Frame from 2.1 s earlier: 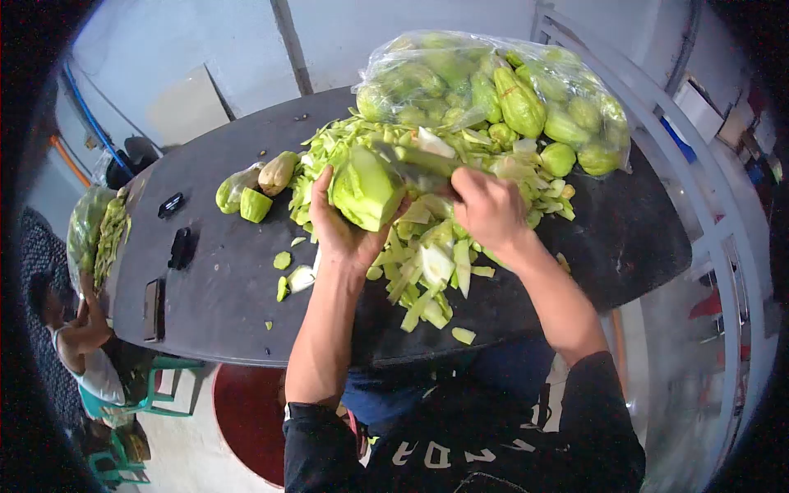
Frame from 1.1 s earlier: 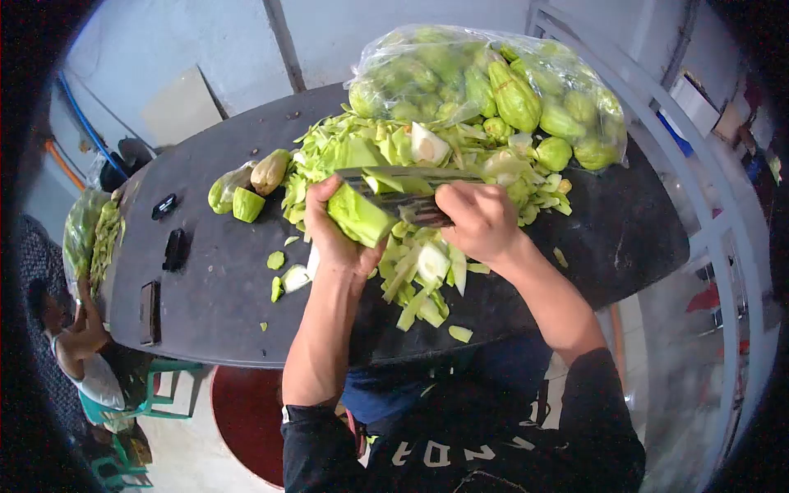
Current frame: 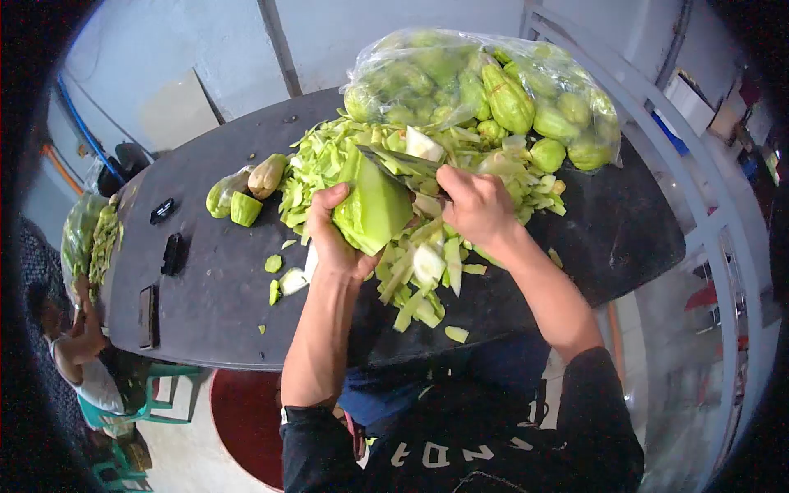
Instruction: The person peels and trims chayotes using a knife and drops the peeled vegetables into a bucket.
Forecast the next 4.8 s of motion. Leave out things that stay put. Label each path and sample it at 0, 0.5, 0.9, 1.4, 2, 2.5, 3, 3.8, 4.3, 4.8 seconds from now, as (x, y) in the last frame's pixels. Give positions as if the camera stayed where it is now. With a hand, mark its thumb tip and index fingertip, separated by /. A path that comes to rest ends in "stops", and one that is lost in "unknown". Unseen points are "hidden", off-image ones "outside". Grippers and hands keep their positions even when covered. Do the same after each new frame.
large pale green peeled chayote: (371, 205) (345, 177) (353, 180) (338, 187) (336, 195) (336, 187) (347, 175) (352, 194) (350, 184) (350, 172)
cleaver knife with dark striped blade: (404, 170) (394, 197) (378, 226) (400, 194) (404, 185) (424, 156) (396, 192) (401, 188) (409, 159) (391, 204)
left hand: (335, 187)/(381, 161) (313, 173)/(350, 153) (311, 181)/(360, 157) (301, 181)/(343, 151) (290, 189)/(339, 150) (294, 174)/(331, 153) (314, 170)/(344, 162) (319, 179)/(353, 163) (311, 167)/(351, 147) (312, 173)/(360, 161)
right hand: (447, 185)/(447, 181) (427, 214)/(432, 211) (414, 235)/(418, 229) (433, 211)/(438, 209) (438, 212)/(447, 204) (454, 177)/(461, 168) (426, 208)/(429, 207) (434, 212)/(438, 210) (444, 186)/(454, 178) (430, 216)/(432, 216)

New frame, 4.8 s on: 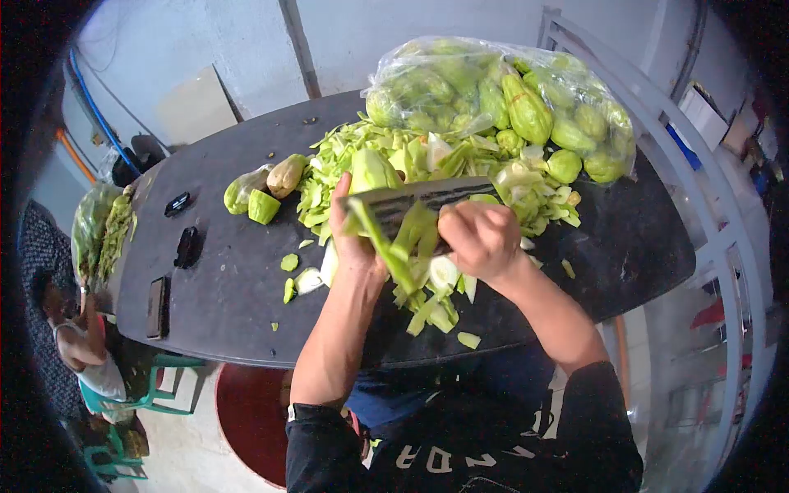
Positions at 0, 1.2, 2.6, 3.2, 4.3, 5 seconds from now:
large pale green peeled chayote: (374, 176) (376, 201) (373, 198) (389, 205) (358, 192) (361, 187)
cleaver knife with dark striped blade: (413, 210) (424, 199) (422, 196) (431, 167) (412, 210) (410, 220)
left hand: (336, 175)/(383, 165) (337, 175)/(378, 161) (337, 181)/(374, 163) (350, 194)/(406, 170) (327, 184)/(374, 172) (334, 192)/(370, 153)
right hand: (450, 223)/(452, 223) (457, 216)/(460, 214) (454, 222)/(455, 215) (463, 199)/(463, 186) (445, 224)/(448, 223) (446, 238)/(452, 235)

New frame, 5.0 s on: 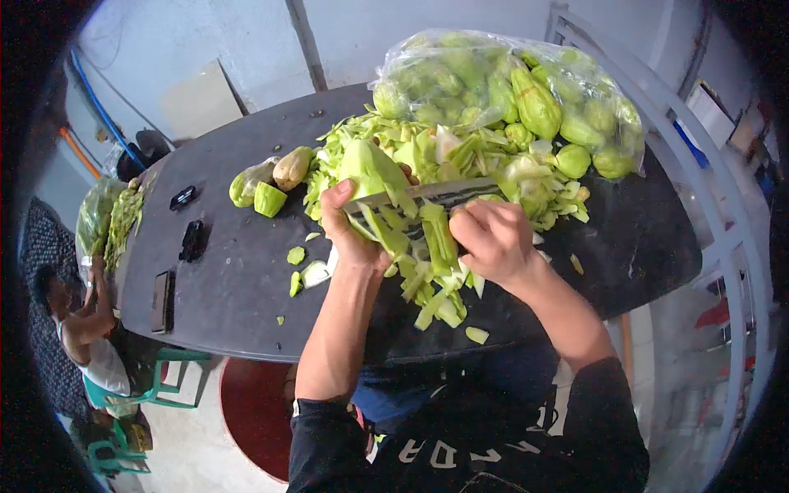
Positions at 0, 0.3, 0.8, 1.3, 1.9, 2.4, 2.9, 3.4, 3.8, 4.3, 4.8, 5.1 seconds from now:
large pale green peeled chayote: (370, 179) (380, 194) (404, 197) (382, 180) (369, 186) (376, 187) (393, 188) (378, 176) (365, 186) (387, 194) (373, 184) (381, 170)
cleaver knife with dark striped blade: (419, 212) (433, 188) (446, 164) (411, 217) (423, 197) (421, 196) (442, 158) (410, 212) (426, 191) (433, 171) (439, 160) (419, 202)
left hand: (342, 183)/(379, 144) (346, 184)/(389, 145) (373, 196)/(410, 155) (339, 176)/(392, 163) (336, 172)/(381, 153) (352, 176)/(391, 154) (357, 177)/(408, 151) (343, 177)/(392, 162) (334, 176)/(372, 147) (349, 180)/(393, 147) (339, 168)/(371, 153) (349, 173)/(387, 161)
right hand: (455, 231)/(463, 228) (465, 209)/(472, 203) (481, 187)/(485, 176) (445, 225)/(450, 224) (460, 212)/(460, 212) (457, 215)/(461, 210) (474, 183)/(476, 171) (445, 227)/(449, 223) (462, 210)/(460, 208) (465, 195)/(470, 187) (478, 186)/(479, 172) (451, 220)/(455, 214)

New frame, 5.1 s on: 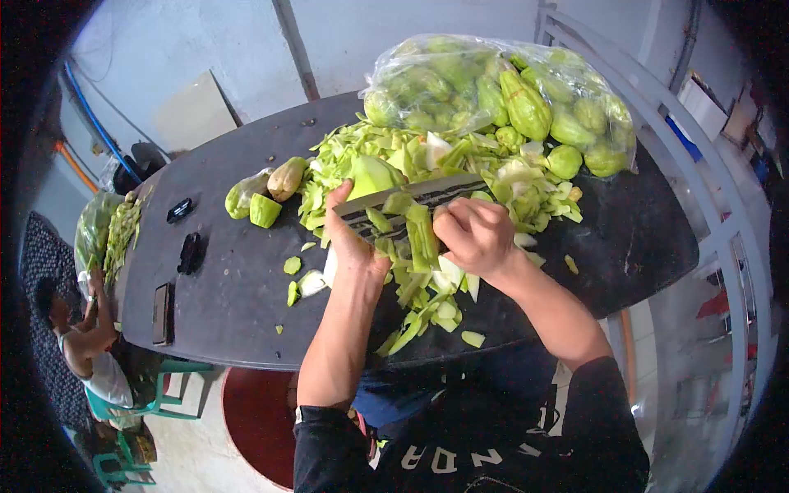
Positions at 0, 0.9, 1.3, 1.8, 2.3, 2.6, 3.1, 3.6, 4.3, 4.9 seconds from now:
large pale green peeled chayote: (372, 180) (360, 198) (377, 193) (368, 183) (369, 196) (381, 205) (363, 194) (361, 189) (374, 204) (359, 198)
cleaver knife with dark striped blade: (409, 210) (415, 190) (438, 162) (415, 203) (421, 195) (421, 176) (420, 191) (413, 202) (420, 182) (428, 186)
left hand: (340, 183)/(378, 170) (329, 184)/(359, 158) (344, 179)/(385, 154) (333, 177)/(375, 166) (335, 173)/(368, 161) (345, 178)/(381, 163) (321, 182)/(366, 164) (323, 184)/(363, 168) (334, 181)/(380, 162) (321, 178)/(364, 160)
right hand: (442, 226)/(445, 221) (451, 212)/(451, 204) (468, 189)/(469, 174) (446, 220)/(452, 219) (453, 214)/(457, 209) (458, 205)/(459, 195) (454, 217)/(453, 211) (443, 226)/(446, 226) (453, 212)/(458, 206) (457, 209)/(460, 204)

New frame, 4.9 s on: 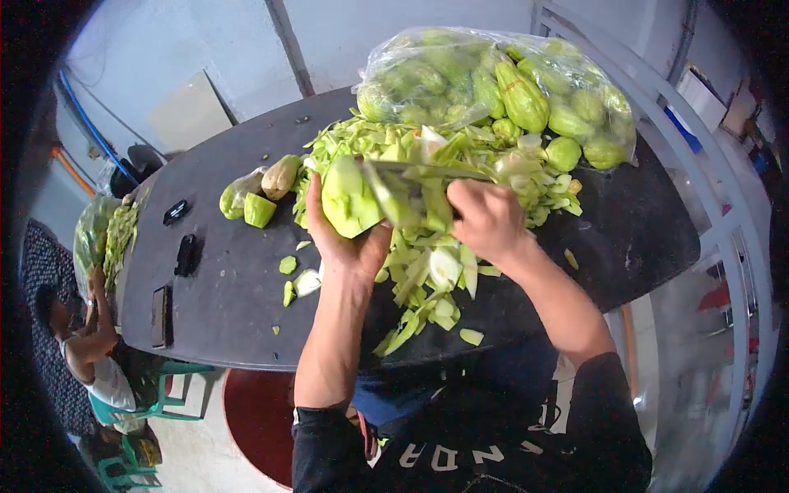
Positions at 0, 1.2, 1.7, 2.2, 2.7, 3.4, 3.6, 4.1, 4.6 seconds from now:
large pale green peeled chayote: (351, 196) (372, 209) (370, 209) (361, 196) (370, 205) (387, 220) (387, 220) (387, 220) (383, 205)
cleaver knife with dark striped blade: (422, 181) (420, 181) (419, 177) (443, 146) (456, 136) (491, 149) (486, 145) (484, 151) (470, 126)
left hand: (311, 176)/(355, 156) (330, 179)/(388, 155) (330, 174)/(379, 152) (333, 168)/(359, 163) (385, 193)/(356, 156) (392, 158)/(427, 109) (378, 159)/(392, 100) (358, 150)/(380, 105) (398, 219)/(371, 171)
right hand: (453, 205)/(455, 200) (456, 206)/(463, 200) (451, 205)/(457, 196) (476, 178)/(481, 162) (477, 178)/(484, 159) (485, 173)/(491, 170) (488, 172)/(491, 168) (486, 179)/(487, 180) (488, 164)/(501, 159)

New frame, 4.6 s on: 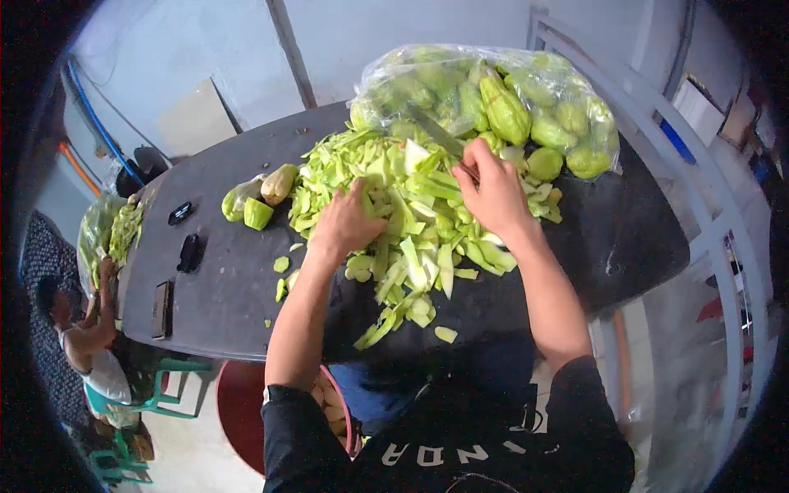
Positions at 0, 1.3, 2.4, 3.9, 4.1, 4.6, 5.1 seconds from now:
large pale green peeled chayote: (364, 210) (345, 128) (363, 133) (387, 140) (384, 134) (397, 127) (393, 129)
cleaver knife with dark striped blade: (441, 138) (384, 120) (405, 132) (442, 159) (440, 165) (430, 169) (421, 172)
left hand: (381, 224)/(357, 180) (327, 105)/(351, 100) (345, 92)/(356, 89) (414, 139)/(410, 110) (414, 126)/(414, 103) (415, 114)/(420, 100) (413, 113)/(426, 102)
right hand: (459, 173)/(470, 168) (407, 166)/(424, 172) (420, 171)/(435, 173) (454, 158)/(460, 165) (455, 155)/(457, 161) (443, 162)/(451, 167) (431, 164)/(444, 180)

